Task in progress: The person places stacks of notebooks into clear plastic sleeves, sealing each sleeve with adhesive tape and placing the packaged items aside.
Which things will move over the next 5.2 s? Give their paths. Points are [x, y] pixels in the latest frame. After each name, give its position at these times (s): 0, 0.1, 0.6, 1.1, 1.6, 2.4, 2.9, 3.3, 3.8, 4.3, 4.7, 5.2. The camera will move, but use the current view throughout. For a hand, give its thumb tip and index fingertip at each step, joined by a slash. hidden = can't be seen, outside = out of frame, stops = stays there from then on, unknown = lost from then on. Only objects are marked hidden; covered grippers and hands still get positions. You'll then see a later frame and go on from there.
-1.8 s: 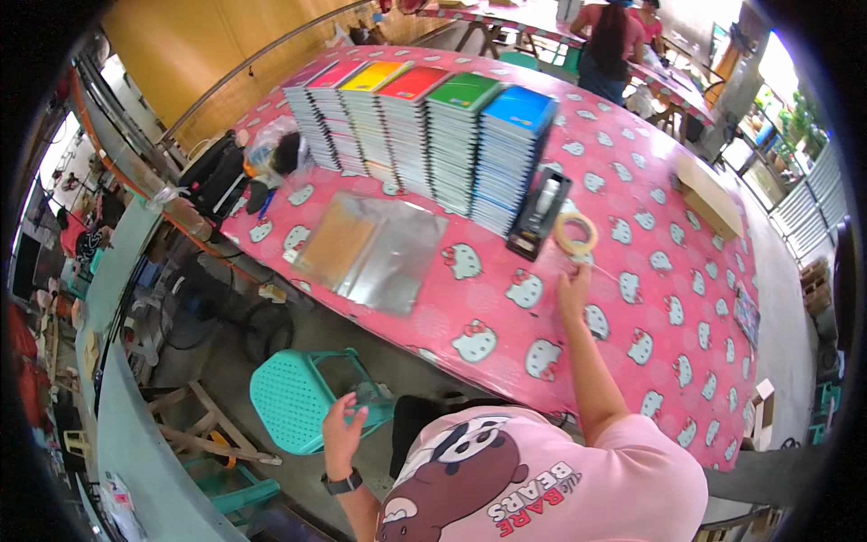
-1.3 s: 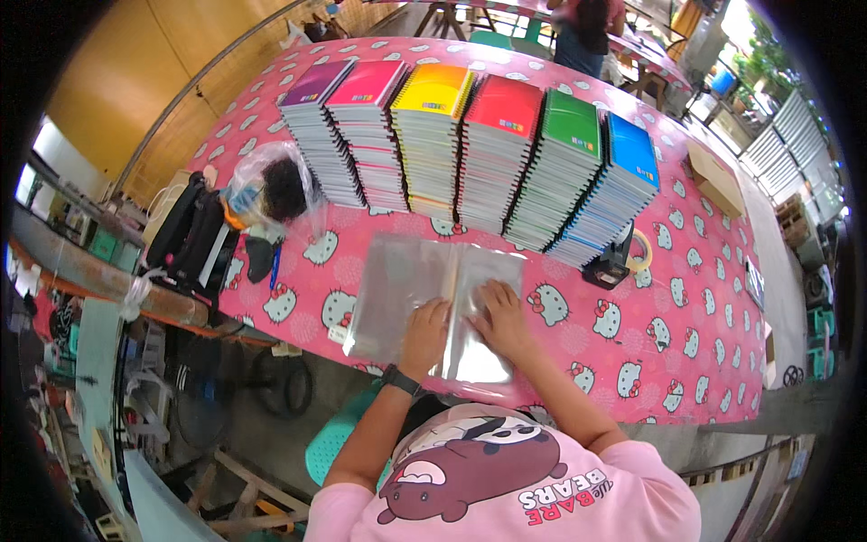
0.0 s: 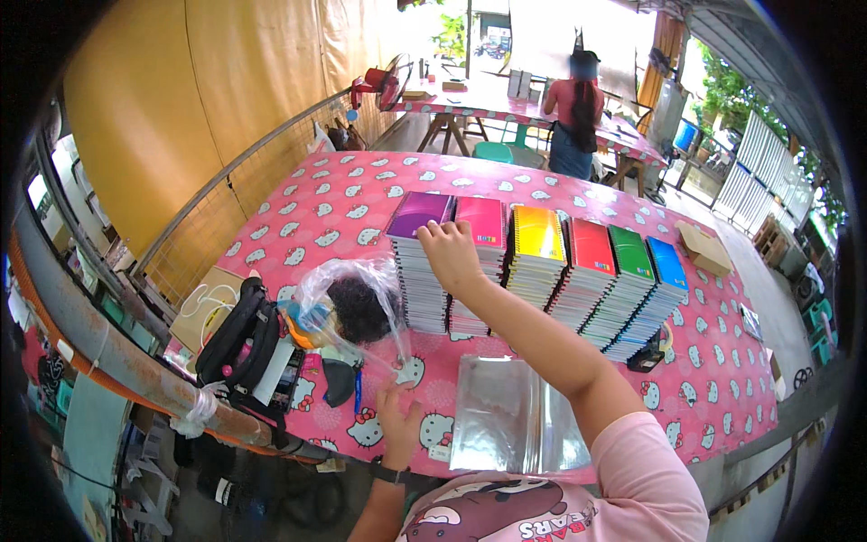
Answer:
bundle of colourful spiral notebooks: [420, 215] [419, 216] [380, 318] [460, 348] [455, 358] [507, 421] [508, 421] [505, 421] [507, 419] [508, 429] stops
left hand: [416, 404]/[410, 385] [409, 392]/[402, 372] [385, 321]/[359, 292] [455, 350]/[451, 336] [438, 358]/[440, 344] [503, 413]/[501, 410] [492, 401]/[499, 407] [502, 418]/[501, 410] [501, 414]/[501, 408] [489, 400]/[498, 404] [503, 417]/[501, 408] [507, 413]/[503, 405]
right hand: [429, 246]/[427, 238] [432, 244]/[430, 238] [394, 305]/[397, 298] [491, 265]/[489, 243] [487, 239]/[488, 227] [540, 269]/[546, 254] [584, 288]/[578, 289] [559, 334]/[569, 313] [595, 279]/[599, 266] [589, 326]/[583, 320] [618, 284]/[634, 265] [650, 274]/[655, 260]

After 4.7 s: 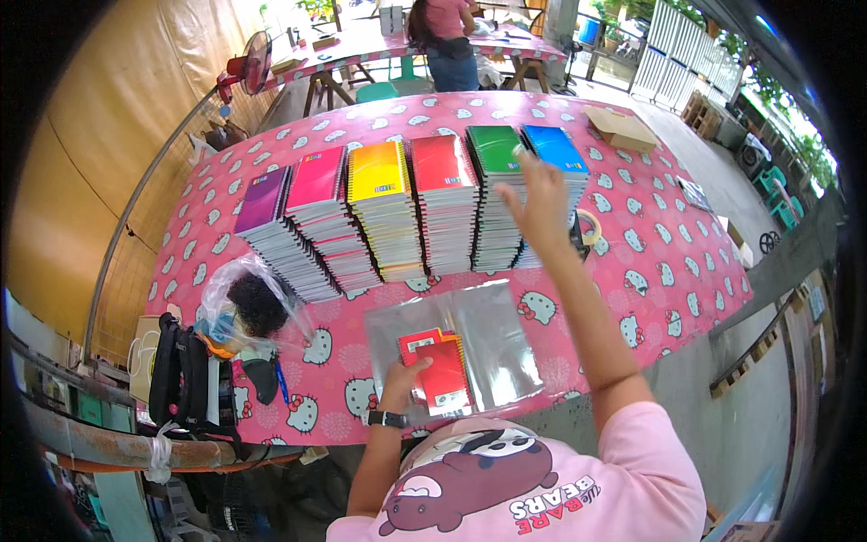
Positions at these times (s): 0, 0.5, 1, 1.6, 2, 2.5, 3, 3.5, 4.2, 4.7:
bundle of colourful spiral notebooks: [436, 371] [441, 369] [434, 370] [434, 369] [435, 374] [452, 363] [460, 358] [446, 342] [449, 343] [453, 339]
left hand: [430, 361]/[428, 351] [433, 355]/[430, 347] [407, 348]/[415, 344] [424, 359]/[420, 350] [395, 349]/[413, 347] [449, 378]/[424, 340] [468, 382]/[436, 348] [444, 339]/[435, 333] [443, 339]/[416, 338] [466, 342]/[428, 322]
right hand: [500, 188]/[513, 162] [537, 167]/[537, 149] [436, 339]/[442, 331] [573, 183]/[571, 167] [533, 255]/[528, 249] [467, 375]/[467, 325] [472, 383]/[467, 333] [509, 330]/[511, 306] [517, 327]/[519, 309] [461, 388]/[449, 366]

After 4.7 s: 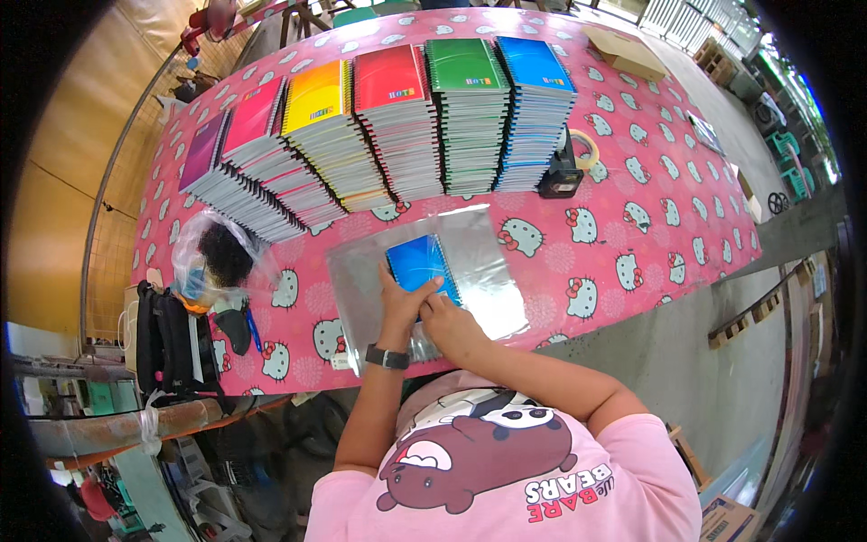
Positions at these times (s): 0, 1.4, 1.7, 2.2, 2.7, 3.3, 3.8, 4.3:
left hand: [434, 278]/[394, 256] [394, 288]/[390, 272] [397, 284]/[388, 267] [402, 280]/[396, 262] [394, 281]/[382, 262] [365, 317]/[363, 303] [401, 308]/[398, 286] [390, 202]/[382, 190]
right hand: [431, 328]/[416, 304] [440, 285]/[443, 243] [436, 287]/[430, 249] [435, 284]/[431, 247] [429, 286]/[423, 250] [420, 285]/[411, 251] [419, 272]/[416, 243] [414, 271]/[413, 242]

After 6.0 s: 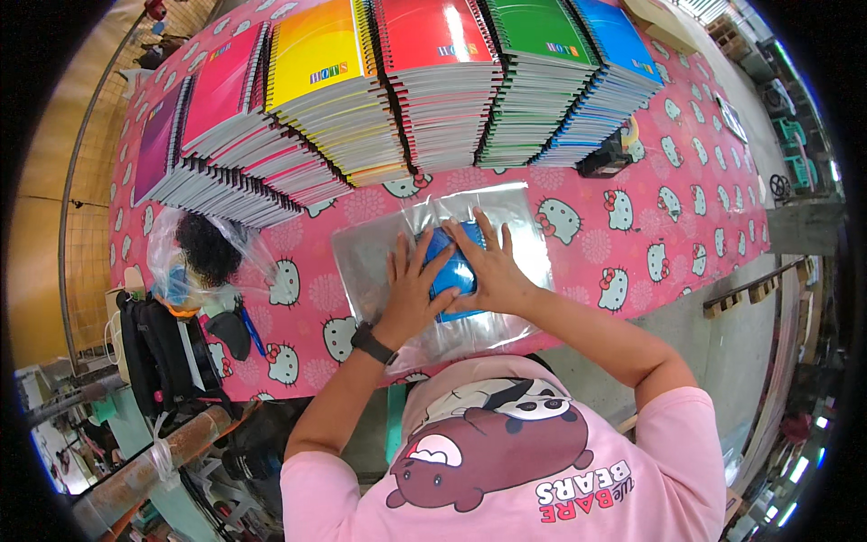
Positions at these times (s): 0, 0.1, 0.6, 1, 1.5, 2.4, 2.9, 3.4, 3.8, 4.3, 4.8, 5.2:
bundle of colourful spiral notebooks: [454, 270] [453, 268] [451, 268] [453, 266] [458, 263] [458, 260] [522, 275] [613, 257] [640, 263] [629, 262] [629, 261] [621, 261]
clear plastic wrapping sleeve: [454, 272] [453, 272] [454, 271] [456, 270] [460, 268] [460, 269] [523, 272] [614, 250] [641, 258] [628, 255] stops
left hand: [455, 292]/[449, 249] [461, 290]/[455, 244] [460, 288]/[452, 236] [458, 287]/[449, 234] [462, 287]/[454, 234] [443, 255]/[418, 227] [500, 302]/[485, 252] [613, 284]/[592, 231] [634, 275]/[626, 217] [605, 296]/[622, 278] [583, 307]/[607, 265] [580, 309]/[605, 269]
right hand: [450, 312]/[450, 226] [450, 311]/[452, 223] [619, 158]/[645, 147] [619, 147]/[633, 137] [604, 192]/[616, 181] [485, 287]/[502, 246] [553, 307]/[564, 251] [617, 285]/[625, 217] [655, 276]/[661, 215] [636, 266]/[653, 221] [657, 270]/[671, 244] [654, 291]/[641, 277]

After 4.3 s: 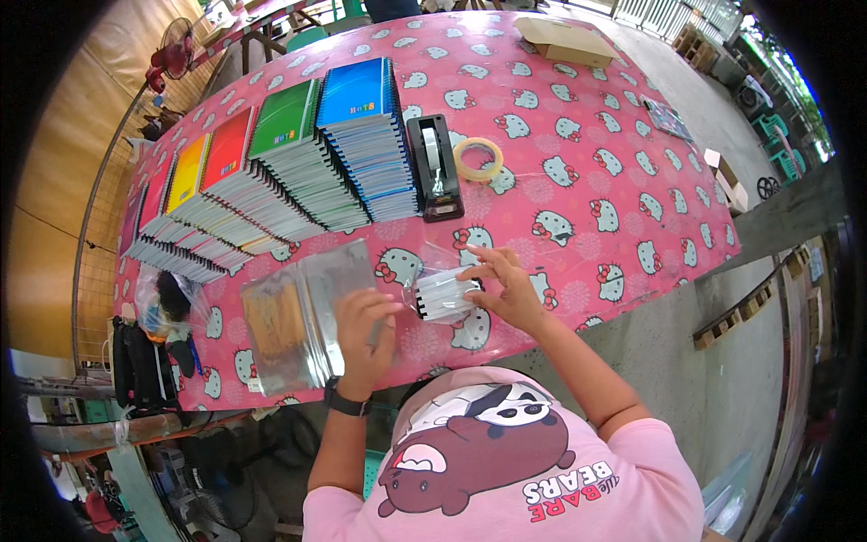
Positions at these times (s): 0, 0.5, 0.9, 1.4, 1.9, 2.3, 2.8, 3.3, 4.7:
left hand: [402, 328]/[409, 308] [418, 344]/[427, 301] [415, 346]/[425, 304] [420, 342]/[447, 301] [420, 328]/[447, 299] [422, 330]/[449, 297] [422, 328]/[449, 297] [427, 339]/[449, 298] [433, 297]/[418, 274]
right hand: [468, 298]/[468, 247] [489, 297]/[490, 265] [503, 322]/[465, 308] [494, 331]/[451, 318] [465, 236]/[453, 232] [437, 184]/[452, 165] [465, 226]/[473, 209] [457, 285]/[464, 244] [450, 317]/[453, 278]

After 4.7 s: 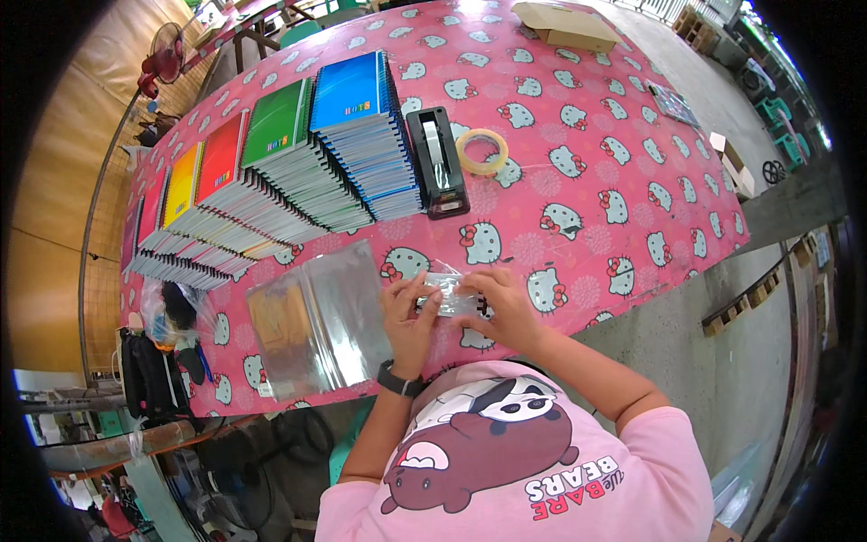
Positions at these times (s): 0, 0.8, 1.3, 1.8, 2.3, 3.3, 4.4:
left hand: [442, 298]/[426, 274] [481, 333]/[468, 293] [480, 336]/[471, 292] [477, 335]/[468, 290] [469, 333]/[453, 276] [452, 320]/[414, 266] [455, 322]/[453, 309]
right hand: [460, 319]/[462, 279] [455, 181]/[465, 161] [470, 209]/[478, 197] [442, 292]/[430, 263] [468, 262]/[471, 235] [486, 304]/[466, 226] [477, 293]/[472, 247]

